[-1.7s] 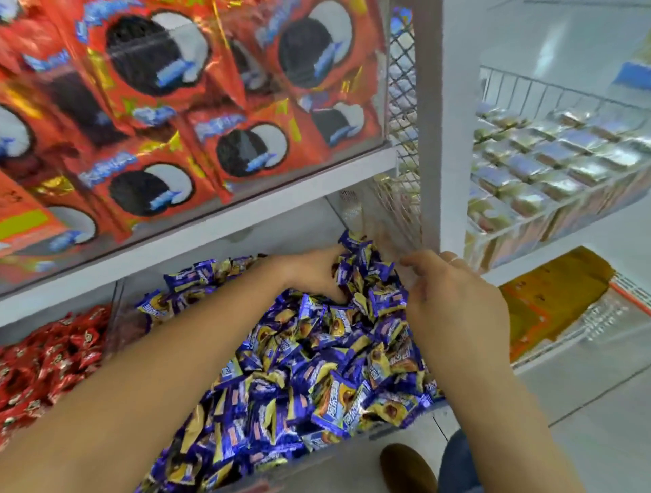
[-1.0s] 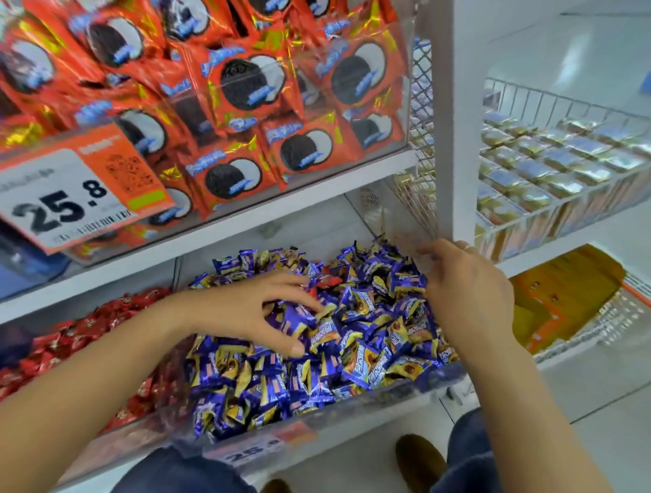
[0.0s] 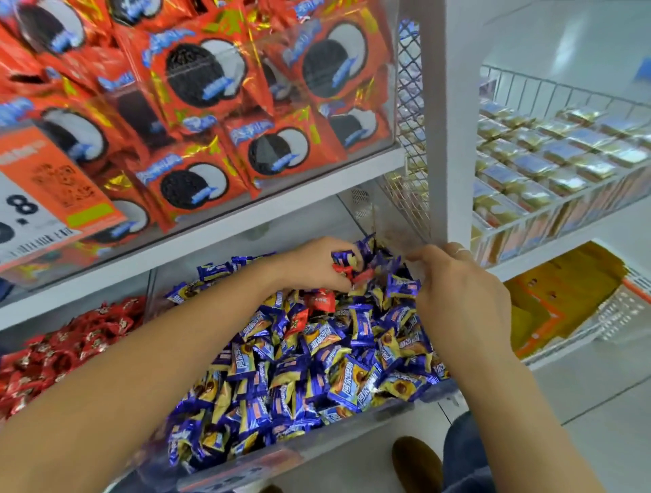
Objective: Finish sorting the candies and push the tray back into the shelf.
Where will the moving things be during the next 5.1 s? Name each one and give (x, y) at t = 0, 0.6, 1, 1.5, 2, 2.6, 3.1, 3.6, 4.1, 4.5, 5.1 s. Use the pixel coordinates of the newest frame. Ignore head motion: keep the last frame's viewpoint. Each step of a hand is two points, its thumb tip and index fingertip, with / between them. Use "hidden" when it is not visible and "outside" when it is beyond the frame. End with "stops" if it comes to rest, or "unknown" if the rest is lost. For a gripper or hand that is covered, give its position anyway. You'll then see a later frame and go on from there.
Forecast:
clear tray of purple candies: (300, 351) (296, 353) (304, 349) (299, 354) (286, 351) (275, 346) stops
handful of red candies: hidden hidden hidden hidden hidden hidden (249, 289) (259, 287) (247, 288) (269, 320) (277, 320)
left hand: (351, 284)/(361, 269) (319, 277)/(324, 262) (361, 303)/(351, 279) (327, 316)/(348, 296) (251, 294)/(268, 276) (288, 283)/(298, 273) (257, 288)/(254, 275) (251, 288)/(266, 273) (244, 291)/(243, 284) (261, 301)/(260, 300) (290, 324)/(292, 308)
right hand: (439, 276)/(415, 246) (440, 275)/(415, 255) (438, 278)/(415, 252) (435, 274)/(415, 254) (411, 283)/(391, 266) (390, 272)/(375, 259) (392, 261)/(369, 237) (383, 270)/(373, 257) (344, 260)/(338, 255) (331, 280)/(334, 270) (341, 306)/(342, 287)

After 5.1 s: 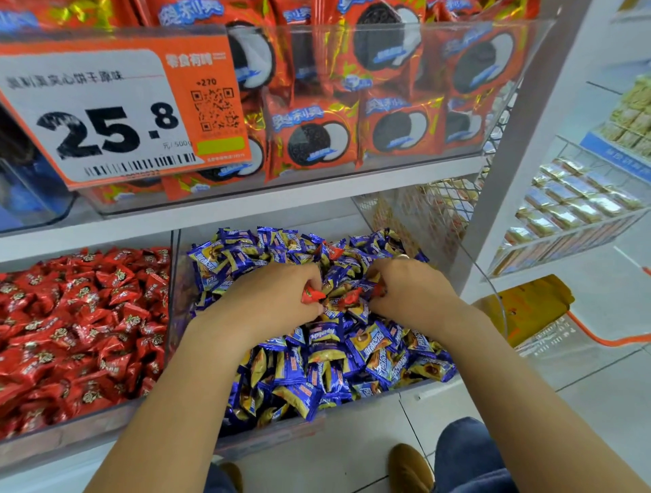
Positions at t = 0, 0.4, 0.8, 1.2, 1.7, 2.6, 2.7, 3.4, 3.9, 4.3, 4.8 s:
clear tray of purple candies: (320, 320) (320, 320) (320, 320) (320, 320) (320, 320) (320, 320) (320, 320) (315, 319) (308, 318) (310, 313) (309, 311)
handful of red candies: (311, 295) (302, 290) (299, 273) (298, 281) (292, 273) (14, 327) hidden hidden hidden hidden hidden
handful of red candies: (374, 290) (372, 296) (368, 288) (369, 245) (333, 251) (74, 297) (54, 289) hidden hidden hidden hidden
left hand: (326, 301)/(325, 285) (308, 264)/(299, 278) (299, 250)/(295, 262) (313, 257)/(293, 268) (306, 264)/(287, 274) (41, 313)/(34, 299) (9, 295)/(8, 280) (197, 301)/(191, 277) (200, 311)/(204, 287) (200, 313)/(195, 302) (197, 310)/(192, 299)
right hand: (368, 292)/(367, 274) (348, 290)/(372, 276) (354, 290)/(378, 288) (367, 251)/(372, 244) (336, 251)/(342, 253) (41, 314)/(71, 328) (2, 302)/(39, 298) (206, 386)/(211, 354) (313, 282)/(321, 253) (208, 348)/(205, 334) (266, 283)/(281, 259)

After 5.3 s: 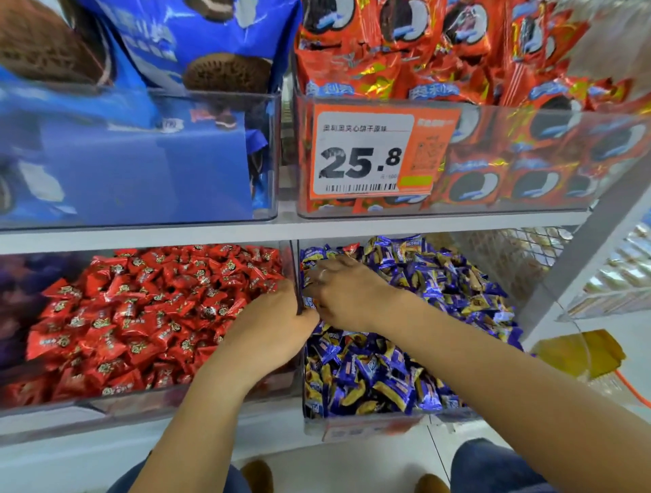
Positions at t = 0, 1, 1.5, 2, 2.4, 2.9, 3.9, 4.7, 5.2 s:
clear tray of purple candies: (405, 327) (405, 327) (407, 328) (408, 325) (406, 328) (425, 328) stops
handful of red candies: hidden hidden hidden hidden hidden hidden hidden (453, 305) (428, 304)
handful of red candies: hidden hidden hidden hidden hidden hidden (554, 342) (527, 326) (527, 315)
left hand: (314, 305)/(304, 300) (309, 300)/(296, 288) (308, 300)/(298, 292) (310, 296)/(295, 291) (309, 295)/(297, 295) (336, 285)/(312, 264) (428, 296)/(462, 285) (475, 317)/(461, 305) (431, 290)/(435, 280)
right hand: (313, 309)/(306, 290) (400, 280)/(405, 276) (311, 297)/(310, 282) (336, 298)/(326, 272) (392, 290)/(383, 268) (475, 278)/(467, 258) (534, 344)/(533, 342) (489, 325)/(505, 324) (520, 301)/(511, 294)

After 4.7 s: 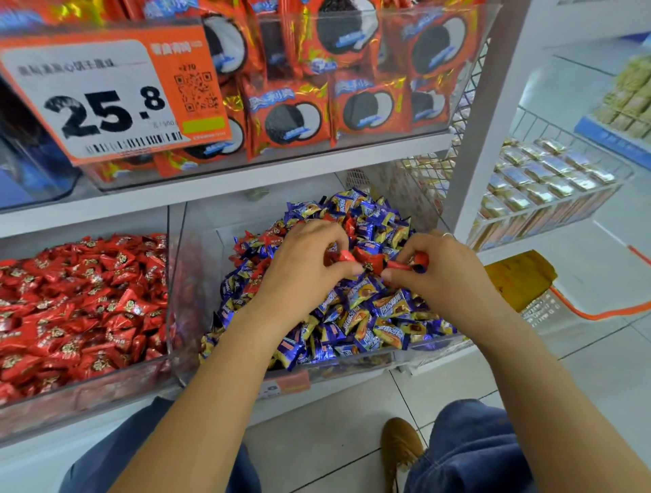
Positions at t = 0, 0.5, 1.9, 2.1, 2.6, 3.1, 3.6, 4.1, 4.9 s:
handful of red candies: (343, 256) (324, 260) (291, 223) (313, 228) (318, 228) (325, 245) (185, 273) (31, 276) hidden
handful of red candies: (415, 263) (413, 253) (339, 234) (334, 235) (333, 237) (362, 239) (271, 251) (63, 270) hidden
left hand: (363, 264)/(347, 255) (319, 245)/(330, 234) (313, 212)/(293, 210) (328, 233)/(320, 207) (328, 228)/(326, 225) (340, 252)/(338, 228) (203, 275)/(201, 277) outside/(29, 263) (218, 262)/(237, 227)
right hand: (378, 270)/(395, 265) (404, 240)/(395, 235) (332, 243)/(325, 203) (327, 246)/(320, 210) (335, 240)/(332, 220) (347, 238)/(343, 239) (260, 249)/(243, 235) (58, 265)/(53, 253) (326, 236)/(318, 230)

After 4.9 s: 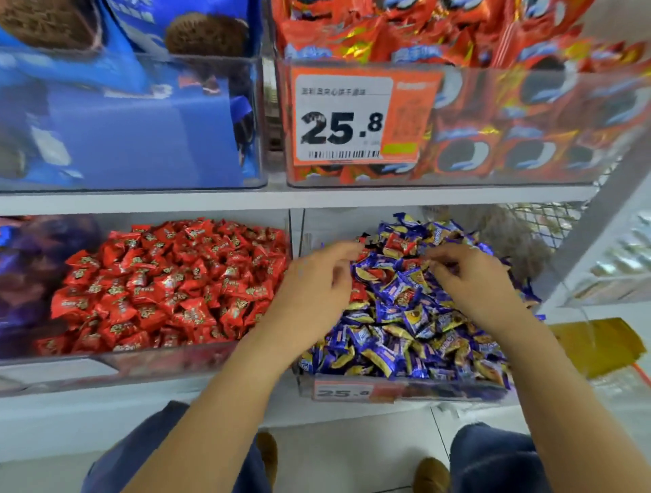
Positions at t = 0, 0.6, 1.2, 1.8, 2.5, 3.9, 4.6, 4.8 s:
handful of red candies: hidden hidden hidden hidden hidden (432, 254) (466, 281) (467, 274)
handful of red candies: hidden hidden hidden hidden hidden (577, 280) (494, 282) (502, 283)
left hand: (344, 265)/(363, 237) (376, 234)/(343, 245) (470, 254)/(464, 254) (359, 245)/(347, 259) (460, 260)/(452, 251) (434, 256)/(441, 254) (469, 281)/(481, 266) (470, 275)/(486, 249)
right hand: (432, 261)/(422, 253) (428, 272)/(427, 255) (449, 290)/(448, 278) (482, 285)/(471, 266) (441, 312)/(453, 274) (555, 252)/(533, 250) (480, 283)/(483, 269) (483, 285)/(494, 281)

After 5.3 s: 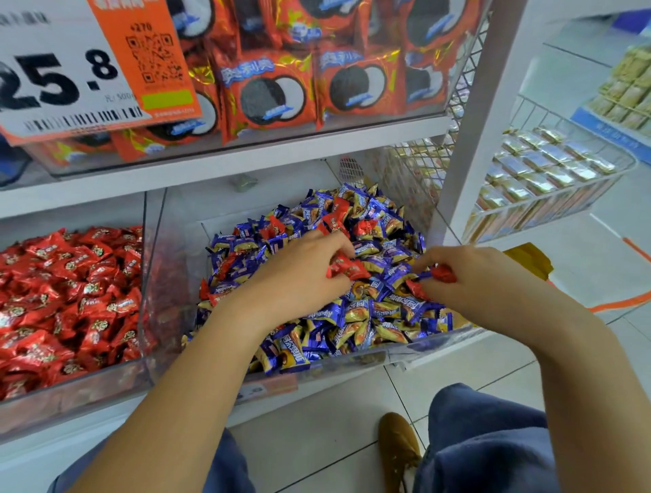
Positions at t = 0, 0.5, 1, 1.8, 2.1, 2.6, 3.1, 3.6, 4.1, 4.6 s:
handful of red candies: (346, 267) (288, 231) (255, 250) outside hidden hidden hidden hidden hidden hidden
handful of red candies: (440, 272) (424, 264) (367, 248) (33, 274) hidden hidden hidden hidden hidden hidden
handful of red candies: hidden hidden hidden hidden hidden (268, 227) (254, 211) (270, 228) (286, 224) (320, 238)
handful of red candies: hidden hidden hidden hidden hidden (382, 206) (361, 230) (357, 210) (347, 228) (390, 203)
left hand: (355, 276)/(357, 253) (314, 236)/(314, 242) (281, 257)/(263, 262) outside (16, 259)/(37, 242) (252, 228)/(273, 205) (269, 202)/(262, 216) (261, 225)/(268, 206) (295, 221)/(286, 222) (338, 243)/(320, 228)
right hand: (410, 272)/(406, 269) (405, 262)/(398, 249) (347, 242)/(340, 257) (17, 263)/(31, 253) (174, 226)/(162, 237) (370, 211)/(367, 198) (353, 239)/(343, 218) (352, 220)/(329, 197) (330, 239)/(345, 229) (371, 194)/(373, 212)

